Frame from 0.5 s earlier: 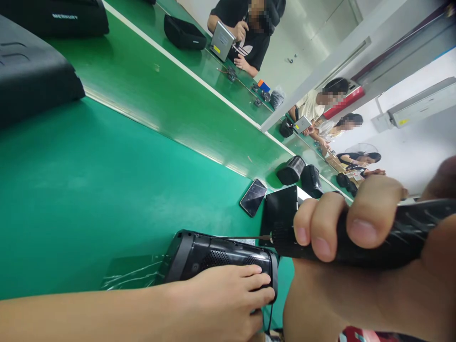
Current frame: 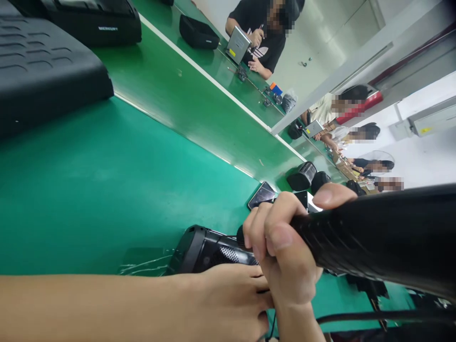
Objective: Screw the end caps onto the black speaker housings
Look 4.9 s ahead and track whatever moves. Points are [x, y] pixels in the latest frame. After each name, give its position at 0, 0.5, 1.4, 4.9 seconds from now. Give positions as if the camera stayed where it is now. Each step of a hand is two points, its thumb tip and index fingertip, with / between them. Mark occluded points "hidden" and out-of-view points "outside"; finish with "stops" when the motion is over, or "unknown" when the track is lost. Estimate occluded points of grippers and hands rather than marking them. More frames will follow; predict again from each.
black speaker housing: [224, 264] [222, 262] [211, 262] [214, 238]

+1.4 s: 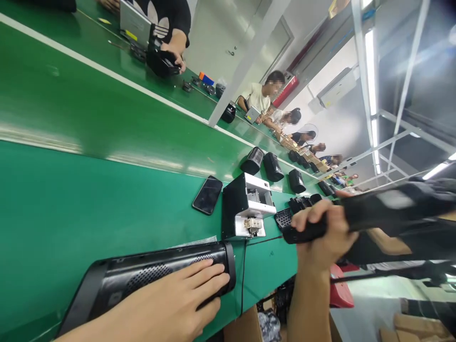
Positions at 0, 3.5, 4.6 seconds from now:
black electric screwdriver: [360, 213] [336, 271] [305, 255]
black speaker housing: [153, 285] [153, 258] [143, 263]
left hand: [209, 322]/[220, 302] [184, 277]/[216, 245] [185, 283]/[217, 248]
right hand: [326, 195]/[335, 193] [370, 287]/[373, 300] [302, 259]/[323, 251]

